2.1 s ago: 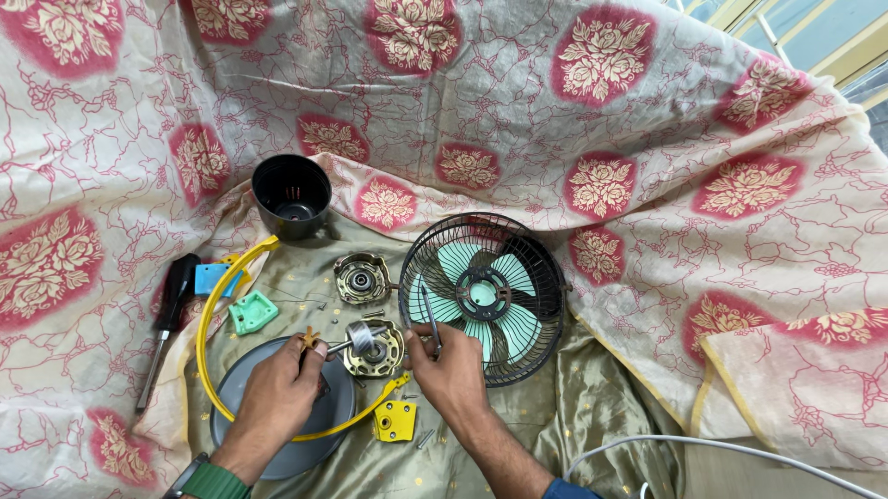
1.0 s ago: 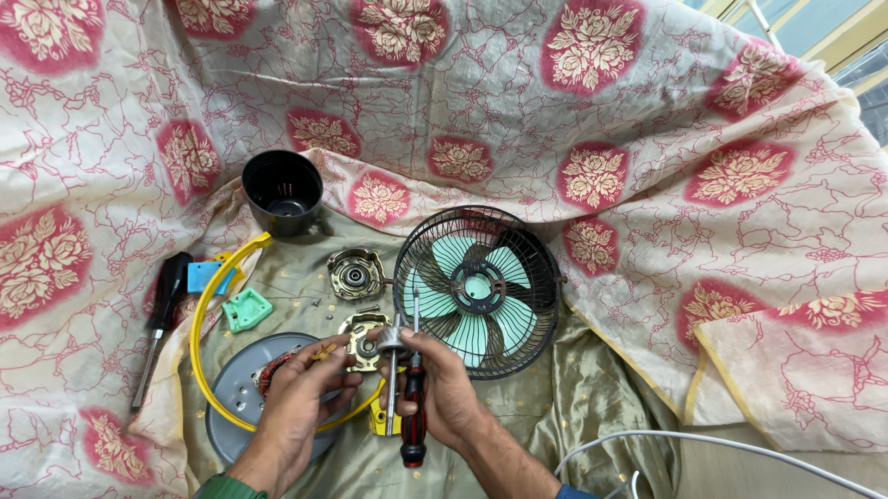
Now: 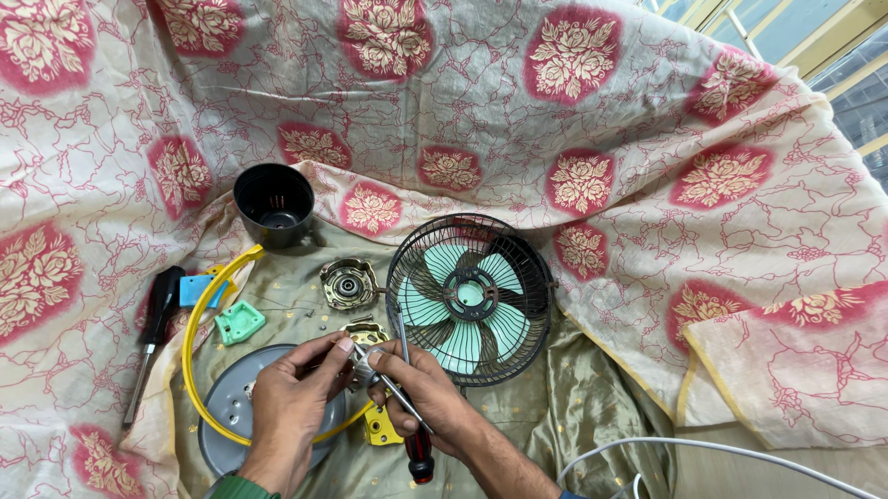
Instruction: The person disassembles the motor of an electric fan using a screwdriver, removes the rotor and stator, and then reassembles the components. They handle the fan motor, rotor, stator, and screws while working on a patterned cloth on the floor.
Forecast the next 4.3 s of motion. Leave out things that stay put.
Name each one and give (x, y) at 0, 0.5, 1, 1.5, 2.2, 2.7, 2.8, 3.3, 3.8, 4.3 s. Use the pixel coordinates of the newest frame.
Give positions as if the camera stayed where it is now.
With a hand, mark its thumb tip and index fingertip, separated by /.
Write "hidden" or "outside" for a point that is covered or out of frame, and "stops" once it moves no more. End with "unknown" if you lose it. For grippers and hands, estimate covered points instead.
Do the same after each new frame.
silver motor rotor with shaft: (368, 366) (361, 375) (367, 364) (380, 372) (388, 373) (394, 357) (404, 355) (423, 354) (402, 354) (399, 343)
red and black screwdriver: (412, 408) (414, 406) (420, 400) (430, 406) (443, 400) (453, 404) (455, 406) (473, 411) (453, 408) (451, 397)
shallow metal motor end cover: (364, 340) (364, 340) (364, 340) (364, 340) (364, 340) (364, 340) (364, 340) (381, 353) (360, 363) (366, 361)
left hand: (343, 345)/(347, 339) (346, 345)/(345, 338) (343, 344)/(346, 336) (368, 360)/(359, 350) (364, 361)/(370, 374) (367, 326)/(385, 342) (359, 321)/(378, 330) (366, 366)/(366, 319) (334, 345)/(346, 317) (344, 358)/(349, 333)
right hand: (376, 356)/(370, 364) (362, 371)/(357, 370) (369, 364)/(363, 364) (375, 377)/(380, 368) (387, 388)/(392, 363) (413, 374)/(404, 377) (421, 371)/(408, 375) (439, 371)/(426, 376) (419, 372)/(409, 379) (418, 361)/(405, 368)

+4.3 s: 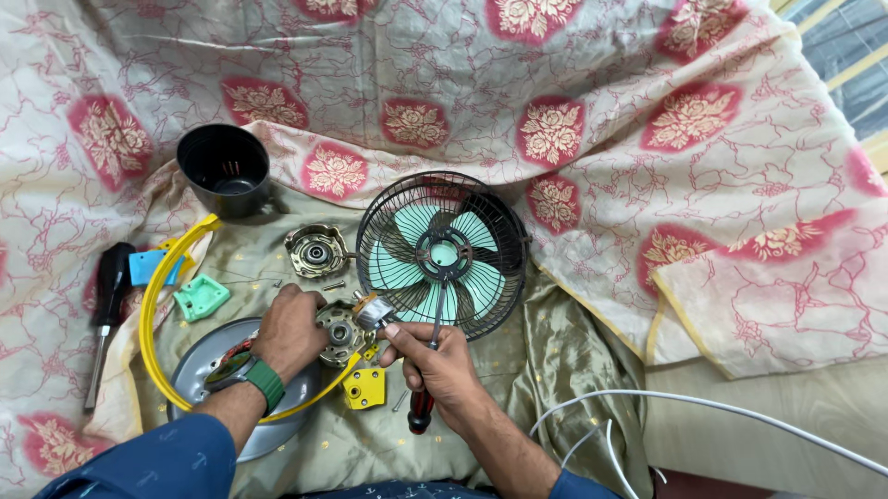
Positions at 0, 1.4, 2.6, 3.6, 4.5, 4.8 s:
silver motor rotor with shaft: (372, 313) (358, 334) (361, 319) (286, 311) (257, 307) (260, 311)
red and black screwdriver: (429, 363) (425, 362) (427, 360) (399, 310) (388, 290) (402, 326)
shallow metal motor end cover: (340, 334) (334, 320) (346, 314) (283, 315) (255, 311) (258, 314)
left hand: (318, 332)/(321, 306) (322, 310)/(328, 304) (367, 335)/(345, 287) (282, 320)/(286, 314) (255, 317)/(256, 304) (255, 323)/(257, 305)
right hand: (392, 329)/(381, 338) (375, 346)/(374, 353) (384, 322)/(375, 337) (359, 299)/(360, 286) (347, 285)/(345, 277) (365, 334)/(361, 328)

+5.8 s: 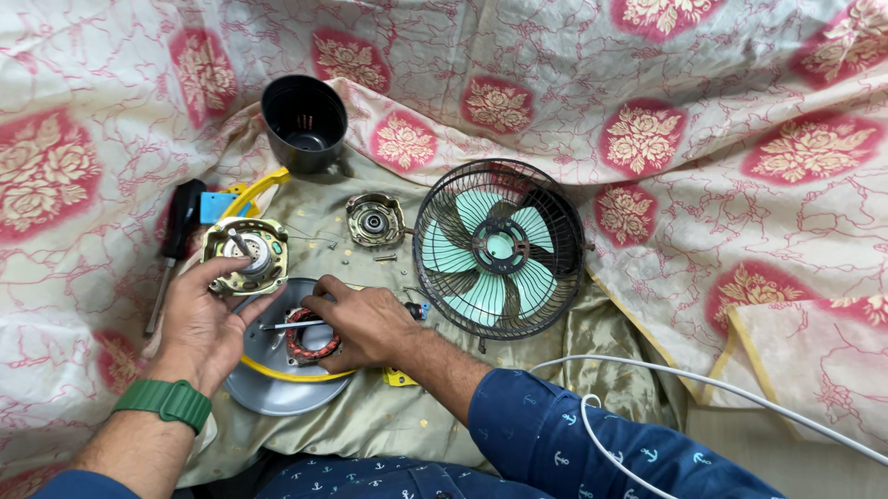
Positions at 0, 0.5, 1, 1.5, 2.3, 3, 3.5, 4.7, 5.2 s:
silver motor rotor with shaft: (247, 252) (294, 253) (346, 284) (369, 279) (377, 283) (373, 290) (365, 295) (323, 285) (298, 271)
red and black screwdriver: (316, 323) (433, 290) (446, 279) (430, 282) (426, 288) (422, 301) (440, 332) (417, 270) (415, 245)
shallow metal motor end cover: (246, 256) (292, 257) (344, 293) (344, 309) (361, 313) (359, 320) (359, 325) (321, 313) (297, 304)
stator with red windings: (315, 334) (406, 288) (395, 255) (381, 261) (377, 276) (376, 285) (369, 290) (320, 281) (290, 259)
left hand: (240, 262)/(246, 246) (285, 264)/(289, 247) (322, 279)/(345, 274) (321, 268)/(353, 270) (328, 255)/(364, 264) (344, 272)/(369, 277) (333, 277)/(365, 280) (301, 284)/(318, 278) (273, 271)/(296, 266)
right hand: (329, 366)/(305, 304) (387, 332)/(412, 261) (374, 305)/(405, 220) (365, 316)/(386, 223) (371, 326)/(392, 240) (368, 332)/(393, 248) (405, 280)/(401, 276) (383, 251)/(385, 248) (374, 263)/(370, 246)

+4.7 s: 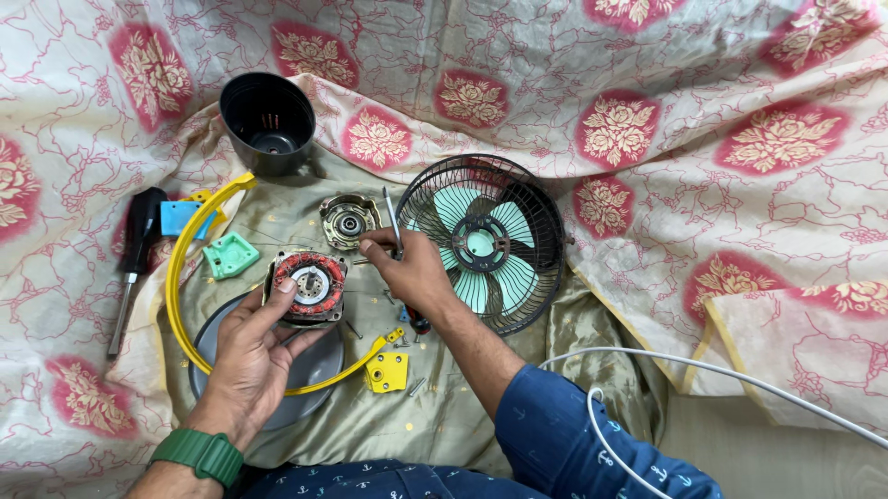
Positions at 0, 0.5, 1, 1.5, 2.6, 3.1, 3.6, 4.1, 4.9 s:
silver motor rotor with shaft: (308, 286) (281, 272) (287, 278) (313, 284) (324, 286) (336, 282) hidden hidden hidden
red and black screwdriver: (404, 266) (400, 241) (396, 213) (452, 280) (465, 297) (462, 287) (442, 297) (434, 294) (435, 295)
shallow metal motor end cover: (307, 315) (282, 307) (286, 311) (311, 318) (324, 321) (333, 316) (345, 330) stops
deep brass motor end cover: (350, 222) (348, 216) (341, 191) (414, 250) (419, 256) (411, 260) (380, 283) (369, 284) (368, 289)
stator with red windings: (307, 286) (281, 274) (287, 279) (315, 288) (328, 289) (337, 287) (340, 322) hidden hidden
left hand: (285, 287)/(302, 279) (255, 274)/(278, 268) (259, 274)/(282, 271) (284, 278)/(312, 277) (295, 279)/(318, 283) (306, 267)/(336, 273) (331, 281)/(347, 281) (333, 281)/(341, 282) (310, 264)/(359, 277)
right hand: (367, 249)/(369, 245) (359, 260)/(354, 243) (363, 207)/(366, 199) (450, 234)/(436, 238) (450, 254)/(445, 244) (455, 238)/(442, 248) (415, 251)/(395, 257) (404, 252)/(381, 259) (397, 258)/(381, 259)

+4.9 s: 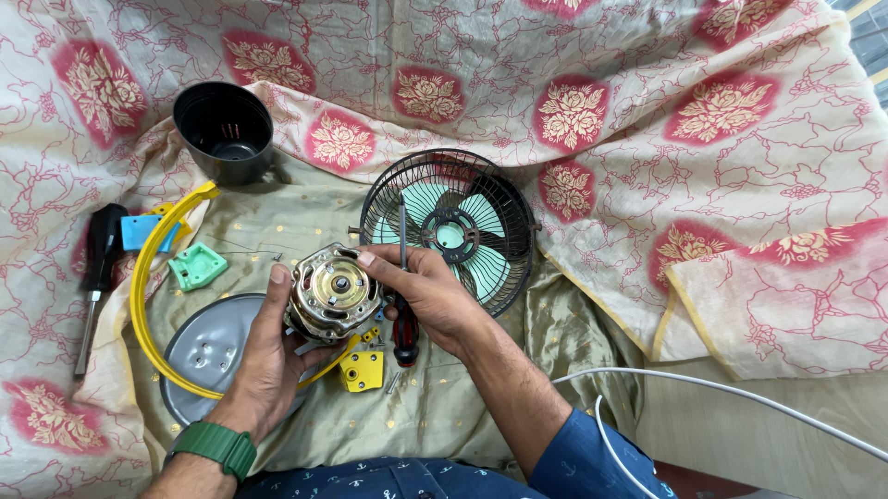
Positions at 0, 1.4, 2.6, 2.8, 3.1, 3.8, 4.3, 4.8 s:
silver motor rotor with shaft: hidden hidden (378, 281) (378, 300) (368, 318) hidden hidden hidden
red and black screwdriver: (405, 291) (408, 288) (420, 318) (419, 321) (428, 312) (410, 302) (417, 302) (420, 309)
shallow metal motor end cover: (322, 337) hidden hidden (312, 287) (305, 269) (347, 269) (350, 271) (335, 278)
deep brass motor end cover: (334, 290) (337, 301) (356, 292) (348, 293) (339, 290) (346, 308) hidden hidden
left hand: (274, 271)/(330, 282) (328, 293)/(324, 285) (351, 301)/(347, 298) (352, 306)/(319, 288) (341, 315)/(295, 255) (294, 314)/(331, 247) (335, 273)/(336, 263) (311, 276)/(323, 271)
right hand: (363, 258)/(349, 261) (366, 271)/(356, 269) (379, 278)/(379, 305) (382, 281)/(371, 296) (386, 261)/(374, 288) (380, 252)/(381, 290) (381, 262)/(378, 288) (402, 255)/(371, 276)

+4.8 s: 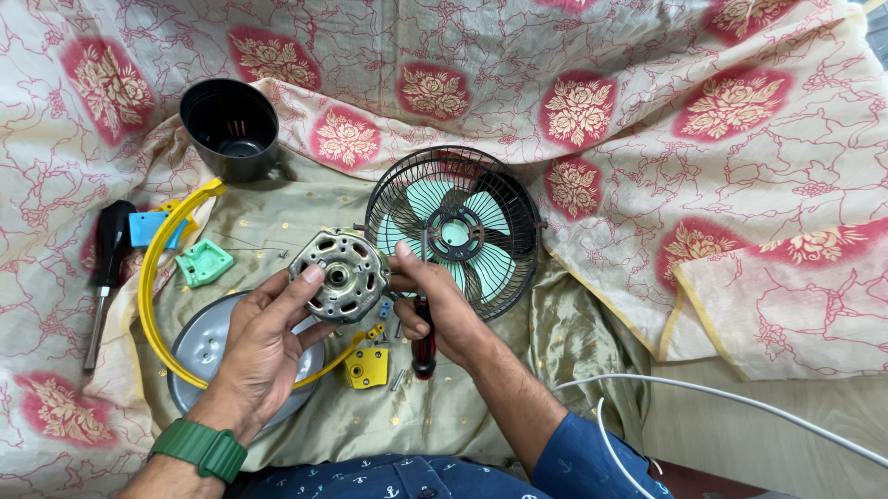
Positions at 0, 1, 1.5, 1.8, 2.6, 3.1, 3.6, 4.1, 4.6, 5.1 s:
silver motor rotor with shaft: hidden hidden hidden hidden (384, 286) (352, 263) (330, 281) (328, 277) (305, 288) (283, 299)
red and black screwdriver: (423, 308) (422, 308) (415, 320) (416, 320) (426, 310) (424, 285) (407, 277) (362, 282) (400, 291) (425, 288)
shallow metal motor end cover: (339, 276) (374, 272) (380, 269) (375, 263) (307, 248) (268, 272) (283, 321) (280, 321) (284, 325) (273, 337)
deep brass motor end cover: hidden hidden hidden hidden (359, 261) (320, 269) (313, 290) (314, 287) (325, 273) (395, 224)
stator with red windings: hidden hidden hidden hidden (339, 255) (291, 273) (292, 322) (283, 315) (289, 316) (279, 305)
left hand: (315, 273)/(326, 269) (348, 268)/(366, 264) (352, 264)/(371, 261) (342, 256)/(371, 262) (271, 246)/(329, 246) (257, 275)/(308, 252) (268, 261)/(325, 262) (262, 266)/(321, 256) (267, 270)/(325, 258) (234, 282)/(300, 265)
right hand: (405, 253)/(374, 274) (399, 279)/(407, 289) (409, 283)/(418, 290) (414, 283)/(418, 288) (399, 267)/(391, 270) (375, 260)/(373, 262) (341, 279)/(344, 265) (296, 344)/(334, 249) (317, 327)/(358, 227) (437, 215)/(390, 233)

